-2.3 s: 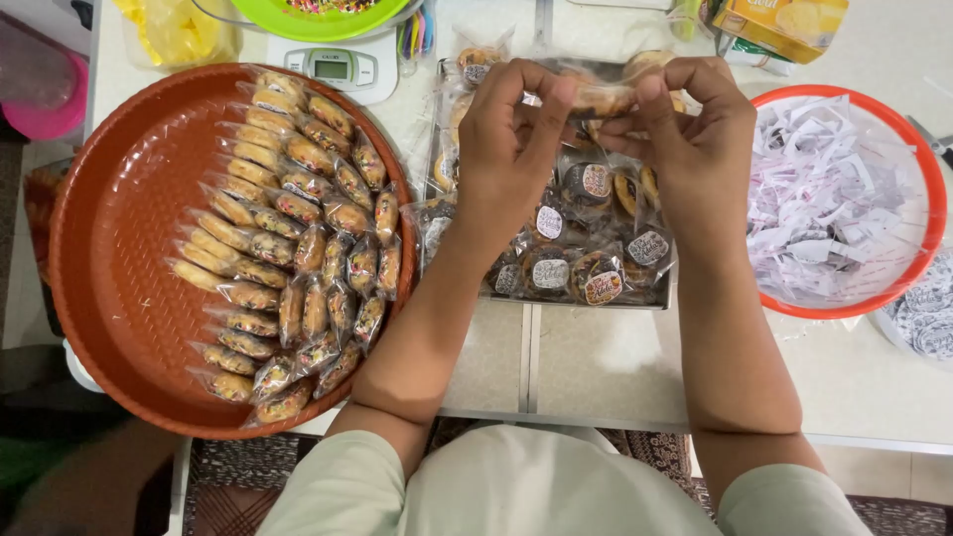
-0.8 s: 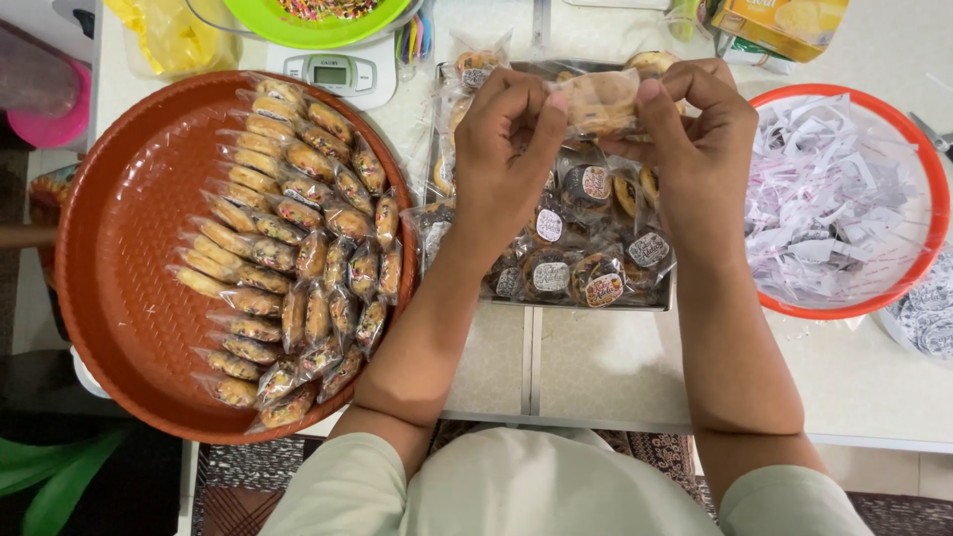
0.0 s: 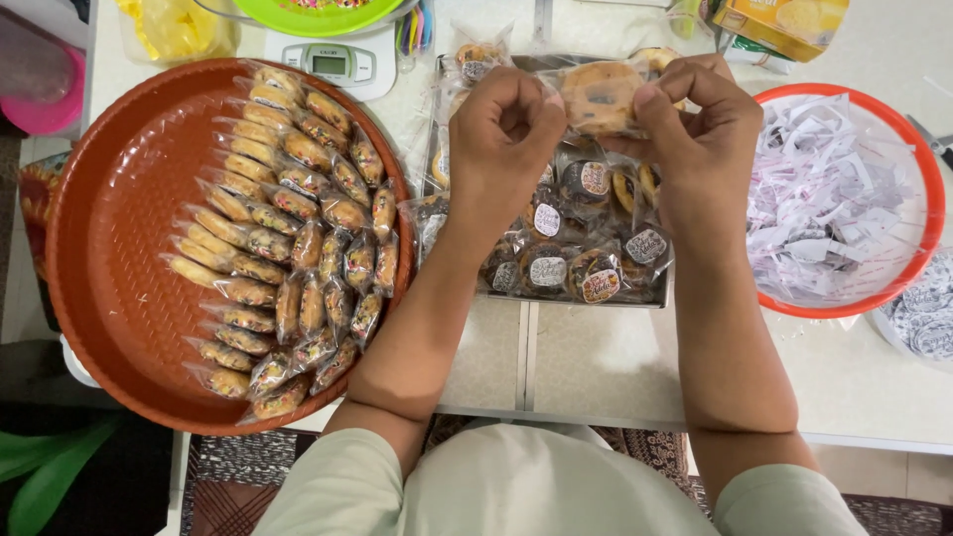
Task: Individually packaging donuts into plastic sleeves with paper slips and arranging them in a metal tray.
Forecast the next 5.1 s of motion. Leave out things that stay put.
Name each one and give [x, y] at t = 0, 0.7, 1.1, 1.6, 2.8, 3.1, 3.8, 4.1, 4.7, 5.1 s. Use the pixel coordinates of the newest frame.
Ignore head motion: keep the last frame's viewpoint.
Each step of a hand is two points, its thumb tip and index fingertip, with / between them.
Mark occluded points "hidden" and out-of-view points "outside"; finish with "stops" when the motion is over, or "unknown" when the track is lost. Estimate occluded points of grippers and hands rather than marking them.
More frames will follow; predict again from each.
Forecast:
wrapped chocolate donut with label: [600, 98] [603, 114] [521, 107] stops
wrapped chocolate donut with label: [624, 189] [624, 189] [621, 186] [624, 192] [604, 166] [604, 176] [601, 162] [597, 161] [604, 178] [575, 146]
left hand: [555, 110]/[533, 130] [591, 145]/[593, 90] [543, 190]/[523, 185] [560, 193]/[531, 172] [600, 138]/[595, 138] [608, 135]/[596, 140] [603, 129]/[588, 135] [607, 132]/[590, 131] [625, 153]/[603, 147] [575, 115]/[559, 122]
right hand: [640, 84]/[647, 113] [684, 62]/[672, 101] [612, 194]/[630, 176] [647, 174]/[666, 186] [616, 131]/[626, 116] [621, 120]/[633, 116] [615, 128]/[627, 134] [601, 137]/[623, 128] [644, 137]/[670, 151] [811, 84]/[826, 88]

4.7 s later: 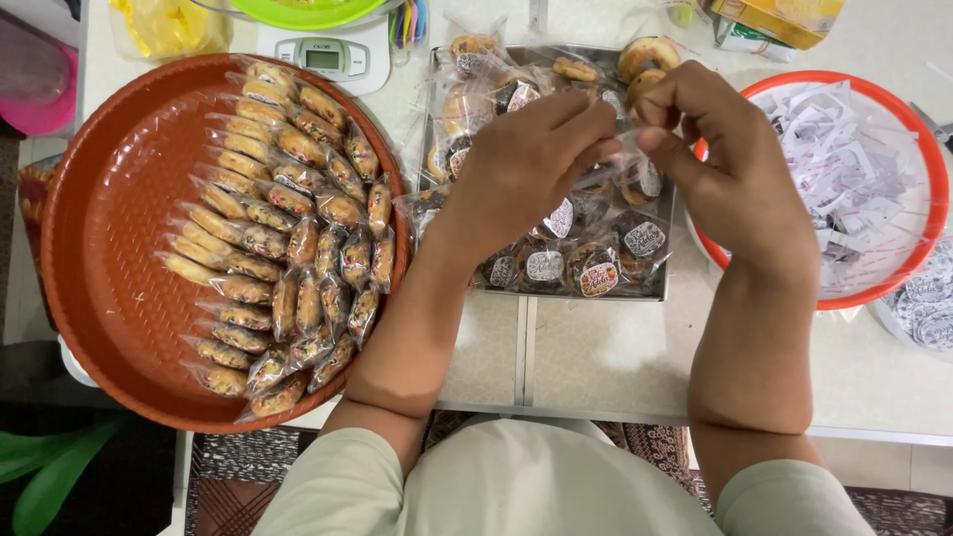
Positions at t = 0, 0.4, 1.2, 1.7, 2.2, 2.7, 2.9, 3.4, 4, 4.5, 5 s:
wrapped chocolate donut with label: [599, 170] [569, 137] [567, 139] [567, 139] [571, 139] [603, 153] [606, 153] [612, 132] [607, 126] [601, 113] [602, 109]
left hand: [620, 144]/[598, 138] [569, 105]/[553, 113] [568, 111]/[552, 118] [565, 111]/[549, 121] [568, 114]/[552, 123] [592, 119]/[578, 136] [585, 116]/[577, 132] [576, 100]/[571, 118] [569, 96]/[568, 106] [564, 89]/[556, 113] [562, 86]/[550, 114]
right hand: [640, 128]/[666, 142] [811, 72]/[826, 76] [801, 160]/[785, 168] [781, 185]/[826, 198] [861, 111]/[868, 109] [657, 127]/[653, 115] [657, 122]/[665, 113] [661, 98]/[659, 75] [669, 77]/[660, 94] [662, 73]/[659, 94] [661, 76]/[664, 99]

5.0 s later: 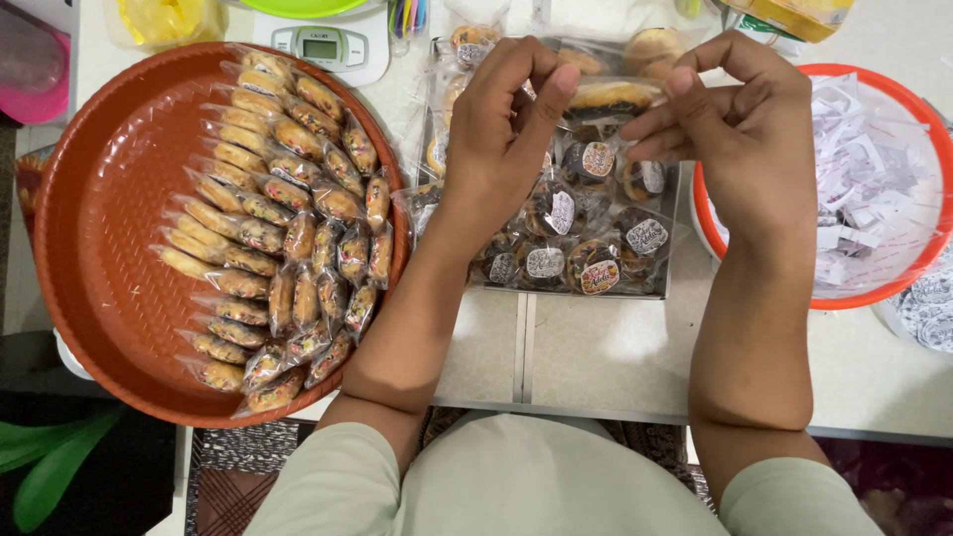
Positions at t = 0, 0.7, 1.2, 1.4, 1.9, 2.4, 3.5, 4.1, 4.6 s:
wrapped chocolate donut with label: [610, 100] [611, 96] [607, 96] [606, 95] [609, 87] [604, 88] [625, 82] [624, 103] [575, 113]
left hand: [569, 75]/[556, 104] [575, 77]/[563, 97] [565, 75]/[560, 98] [564, 77]/[563, 98] [571, 77]/[561, 110] [564, 77]/[553, 121] [553, 99]/[532, 109] [614, 144]/[626, 93] [571, 123]/[572, 60]
right hand: [672, 66]/[674, 90] [665, 61]/[658, 84] [654, 69]/[666, 89] [657, 68]/[667, 91] [657, 57]/[652, 88] [642, 66]/[643, 95] [673, 71]/[689, 115] [655, 87]/[685, 78] [699, 97]/[727, 72]

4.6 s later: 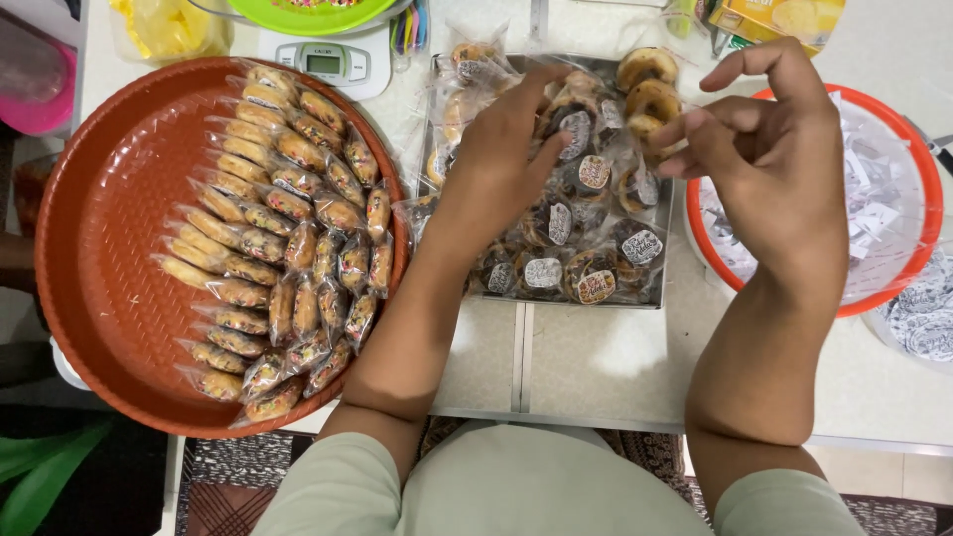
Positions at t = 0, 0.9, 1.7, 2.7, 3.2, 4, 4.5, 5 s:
wrapped chocolate donut with label: [639, 188] [612, 163] [614, 216] [608, 170] [600, 176] [617, 205] [580, 165] [576, 167]
left hand: [568, 138]/[568, 77] [622, 212]/[583, 167] [625, 191]/[595, 197] [610, 147]/[597, 142] [620, 155]/[598, 151] [628, 178]/[621, 168] [566, 126]/[547, 144] [567, 129]/[544, 141]
right hand: [690, 114]/[716, 90] [630, 170]/[633, 157] [629, 162]/[619, 154] [634, 139]/[642, 144] [603, 154]/[627, 135] [660, 158]/[677, 170] [800, 104]/[828, 113] [764, 194]/[764, 194]

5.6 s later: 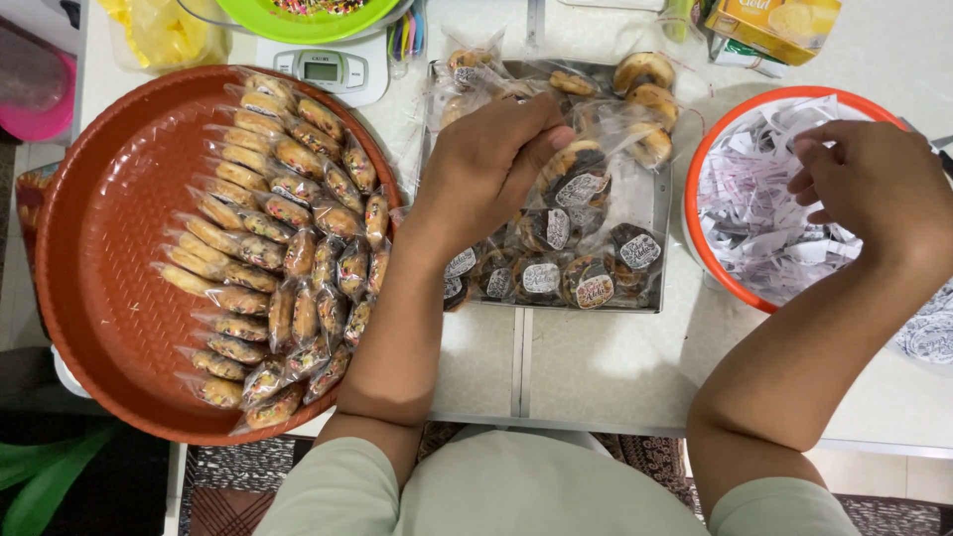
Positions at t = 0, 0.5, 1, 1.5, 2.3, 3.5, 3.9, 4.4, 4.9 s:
wrapped chocolate donut with label: [575, 176] [590, 174] [601, 150] [607, 134] [598, 121] stops
left hand: [565, 136]/[542, 151] [576, 137]/[559, 148] [564, 117]/[559, 119] [565, 110]/[562, 118] [559, 107]/[565, 104] [552, 100]/[554, 114] [552, 102]/[551, 117] [551, 101]/[547, 131] [552, 112]/[539, 152]
right hand: [812, 146]/[792, 150] [689, 136]/[686, 96] [639, 111]/[647, 118] [654, 93]/[651, 93] [646, 86]/[643, 103] [644, 85]/[638, 96] [648, 85]/[636, 103] [642, 84]/[633, 109] [644, 88]/[634, 115]

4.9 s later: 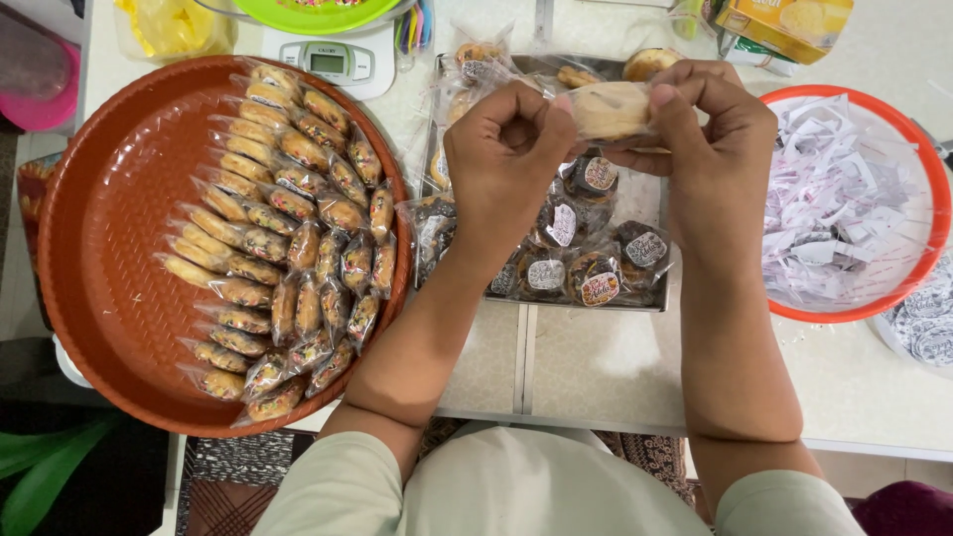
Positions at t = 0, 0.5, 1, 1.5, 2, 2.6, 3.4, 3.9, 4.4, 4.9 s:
wrapped chocolate donut with label: [610, 112] [621, 115] [617, 127] [591, 154] [586, 197] [598, 225] [594, 202] [591, 210] [603, 200] [601, 216]
square metal tray of wrapped donuts: [548, 183] [548, 183] [548, 183] [548, 183] [556, 200] [555, 232] [551, 223] stops
left hand: [565, 107]/[550, 147] [549, 139]/[566, 94] [612, 161]/[617, 100] [602, 172]/[593, 145] [594, 213]/[584, 195] [611, 251]/[593, 218] [600, 210]/[594, 177] [603, 225]/[581, 196] [600, 213]/[575, 198] [535, 167]/[538, 159]
right hand: [658, 85]/[647, 112] [657, 101]/[664, 128] [674, 82]/[698, 91] [617, 167]/[626, 166] [601, 220]/[607, 213] [653, 230]/[636, 225] [625, 186]/[620, 172] [620, 188]/[607, 185] [605, 201]/[611, 170] [625, 193]/[604, 176]

